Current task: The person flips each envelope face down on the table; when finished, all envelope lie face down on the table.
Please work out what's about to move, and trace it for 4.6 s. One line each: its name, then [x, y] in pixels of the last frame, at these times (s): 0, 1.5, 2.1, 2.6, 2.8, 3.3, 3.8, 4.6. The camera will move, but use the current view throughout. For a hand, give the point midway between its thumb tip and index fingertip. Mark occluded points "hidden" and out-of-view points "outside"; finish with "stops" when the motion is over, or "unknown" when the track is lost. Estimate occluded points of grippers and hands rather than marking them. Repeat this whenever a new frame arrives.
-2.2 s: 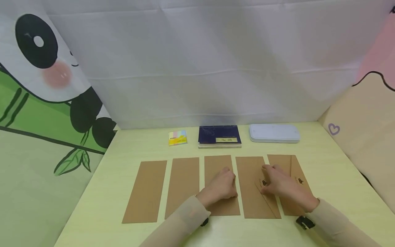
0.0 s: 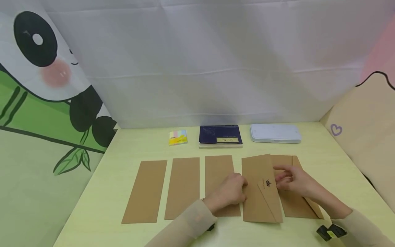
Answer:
brown paper envelope: [260, 187] [258, 182] [257, 181] [259, 180] [260, 178] [259, 182] [257, 184] [257, 184]
left hand: [239, 190] [253, 174] [256, 173] [249, 172] [246, 170] [241, 185] [239, 192] [238, 194]
right hand: [269, 176] [257, 180] [253, 178] [256, 177] [257, 176] [259, 179] [255, 180] [255, 180]

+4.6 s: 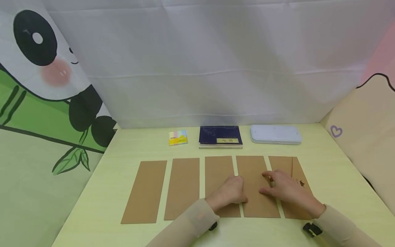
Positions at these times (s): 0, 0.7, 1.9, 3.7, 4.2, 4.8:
left hand: [238, 195] [241, 194] [271, 198] [287, 183] [291, 176] [291, 178]
right hand: [255, 181] [268, 177] [295, 179] [301, 172] unknown

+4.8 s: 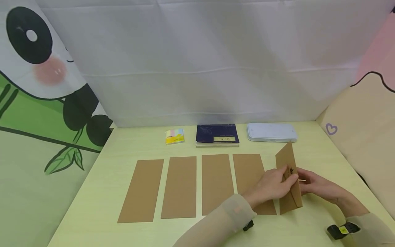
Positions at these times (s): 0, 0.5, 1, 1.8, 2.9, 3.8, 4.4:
left hand: [286, 175] [288, 167] [287, 168] [275, 182] [271, 195] stops

